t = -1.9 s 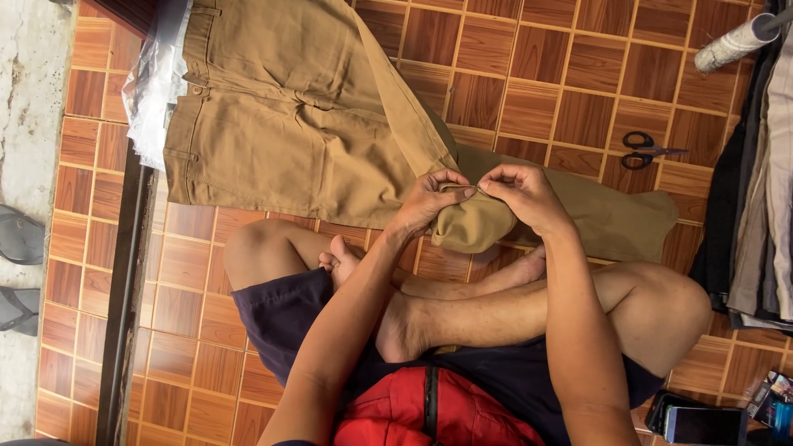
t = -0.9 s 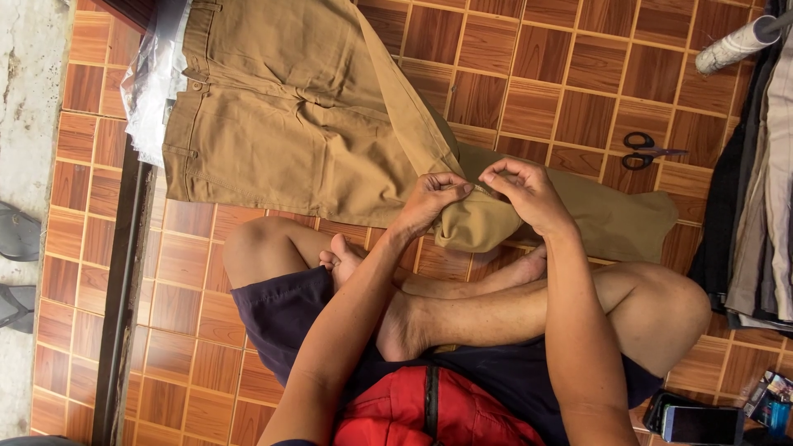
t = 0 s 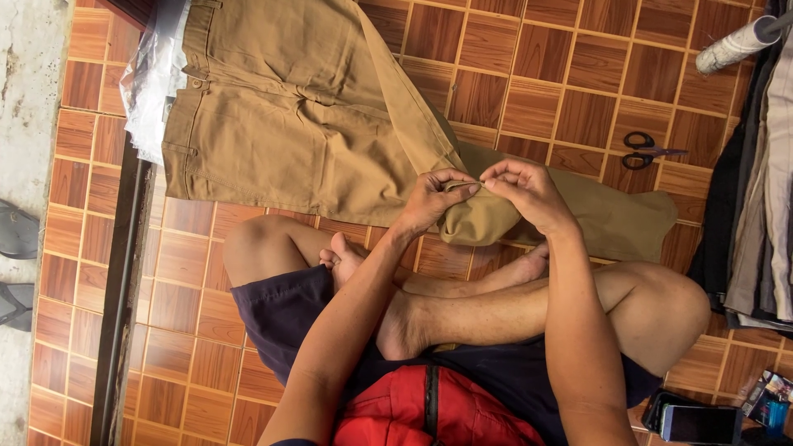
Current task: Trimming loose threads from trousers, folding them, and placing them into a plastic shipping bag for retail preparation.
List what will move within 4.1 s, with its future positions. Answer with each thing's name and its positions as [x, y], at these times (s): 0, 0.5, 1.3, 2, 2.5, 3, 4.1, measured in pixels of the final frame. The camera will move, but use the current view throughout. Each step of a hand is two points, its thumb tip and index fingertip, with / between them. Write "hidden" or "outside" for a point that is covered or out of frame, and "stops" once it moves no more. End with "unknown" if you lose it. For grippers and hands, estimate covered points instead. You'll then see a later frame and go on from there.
black-handled scissors: [650, 151] [650, 151] [618, 125] [570, 137] [523, 195] [514, 191] [518, 191]
left hand: [475, 194]/[475, 183] [473, 182]/[473, 175] [461, 178]/[468, 171] [460, 169]/[463, 169] [465, 175]/[469, 173] [469, 179]/[472, 175] [470, 184]/[474, 177]
right hand: [487, 182]/[484, 180] [486, 182]/[493, 170] [602, 139]/[632, 135] [555, 159]/[580, 149] [518, 223]/[539, 202] [514, 222]/[533, 202] [521, 222]/[543, 201]

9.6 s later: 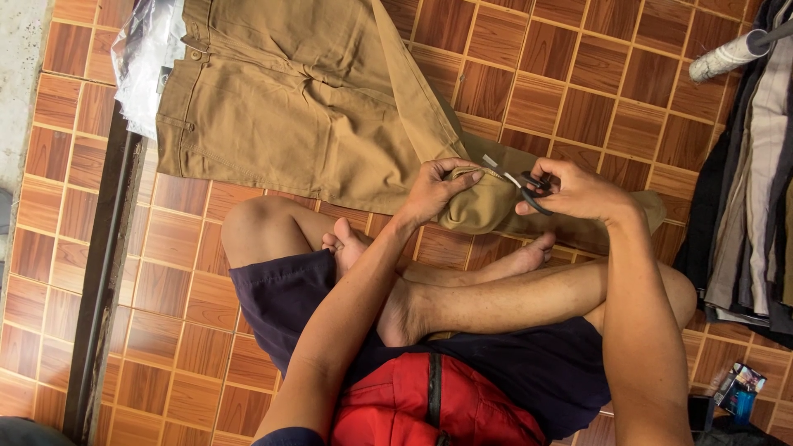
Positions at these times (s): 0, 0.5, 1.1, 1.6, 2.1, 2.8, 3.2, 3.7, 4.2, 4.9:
khaki trousers: [365, 115] [364, 116] [364, 115] [363, 114] [365, 114] [371, 113] [371, 128] [385, 133] [396, 139] [387, 134]
black-handled scissors: [515, 182] [513, 181] [521, 165] [571, 145] [622, 117] [651, 142] stops
left hand: [480, 180]/[481, 171] [479, 182]/[480, 171] [479, 182]/[480, 172] [476, 181]/[473, 168] [460, 161]/[472, 173] [471, 215]/[476, 185] [472, 221]/[474, 196] [490, 239]/[479, 215] [512, 236]/[503, 190] [492, 235]/[490, 190]
right hand: [516, 211]/[536, 197] [520, 213]/[538, 194] [518, 192]/[533, 185] [558, 166]/[574, 165] [605, 142]/[629, 133] [504, 201]/[517, 183] [532, 198]/[531, 188] [517, 221]/[523, 212] [545, 216]/[549, 200] [537, 191]/[537, 191]

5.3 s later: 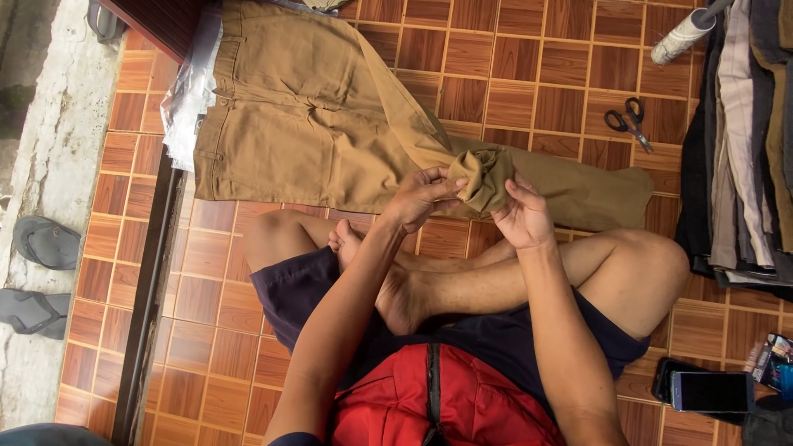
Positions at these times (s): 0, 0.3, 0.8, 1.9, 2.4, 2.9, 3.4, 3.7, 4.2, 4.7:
left hand: [464, 183]/[461, 177] [460, 173]/[454, 176] [477, 207]/[465, 197] [421, 207]/[417, 173] [411, 216]/[413, 198] [437, 173]/[421, 149] [462, 141]/[451, 132] [430, 131]/[442, 141] [416, 133]/[434, 142] [365, 111]/[377, 122]
right hand: [512, 179]/[508, 167] [501, 178]/[499, 179] [489, 200]/[490, 190] [648, 175]/[628, 165] [515, 122]/[525, 105] [472, 108]/[480, 109] [461, 132]/[455, 140] [459, 129]/[457, 143] [452, 138]/[452, 149] [509, 95]/[520, 87]

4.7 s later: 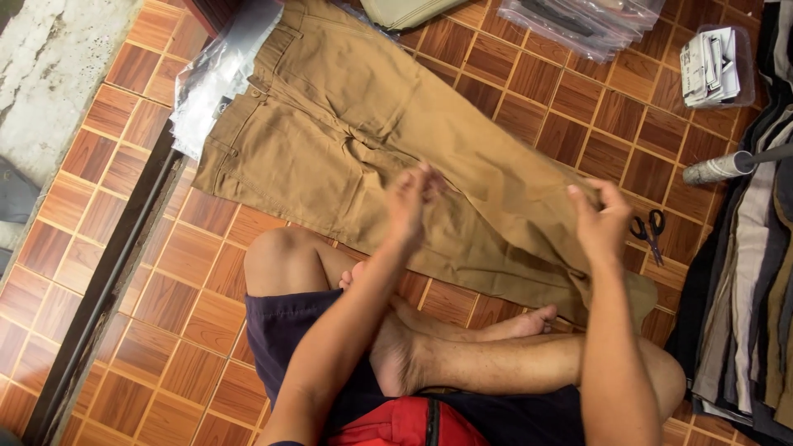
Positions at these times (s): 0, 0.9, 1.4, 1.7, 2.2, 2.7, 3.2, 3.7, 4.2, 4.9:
khaki trousers: [409, 170] [434, 186] [519, 222] [535, 239] [567, 255] [580, 241] [535, 226] [524, 219] [528, 212] [533, 218]
left hand: [427, 161]/[434, 173] [294, 151]/[284, 127] [443, 257]/[477, 243] [438, 226]/[441, 217] [503, 161]/[483, 162] [524, 287]/[507, 222] [436, 254]/[435, 241] [461, 240]/[460, 232] [484, 238]/[483, 240] [452, 241]/[462, 241]
right hand: [569, 190]/[580, 184] [635, 206]/[661, 182] [483, 268]/[492, 235] [541, 234]/[564, 231] [597, 269]/[607, 252] [500, 269]/[526, 288] [465, 259]/[480, 235] [498, 245]/[505, 252] [525, 251]/[524, 255] [481, 265]/[484, 258]

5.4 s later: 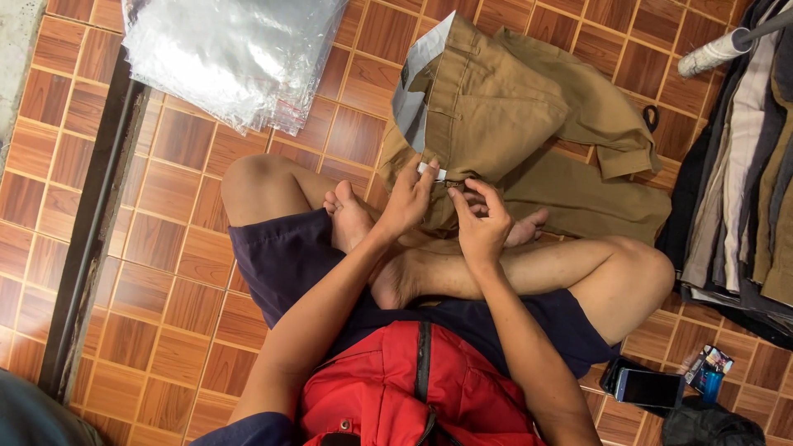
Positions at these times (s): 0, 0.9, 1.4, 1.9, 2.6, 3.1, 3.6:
khaki trousers: [518, 134] [526, 147] [524, 145] [524, 142] [530, 146] [547, 152] [533, 146]
left hand: [436, 159]/[439, 178] [509, 159]/[494, 149] [447, 206]/[467, 204] [461, 210]/[482, 204] [457, 201]/[454, 214] [467, 197]/[461, 164] [458, 202]/[455, 164]
right hand: [452, 192]/[467, 182] [502, 182]/[532, 147] [601, 137]/[596, 145] [593, 158]/[590, 157] [596, 165]/[589, 161] [576, 156]/[590, 160] [584, 164]/[573, 185]

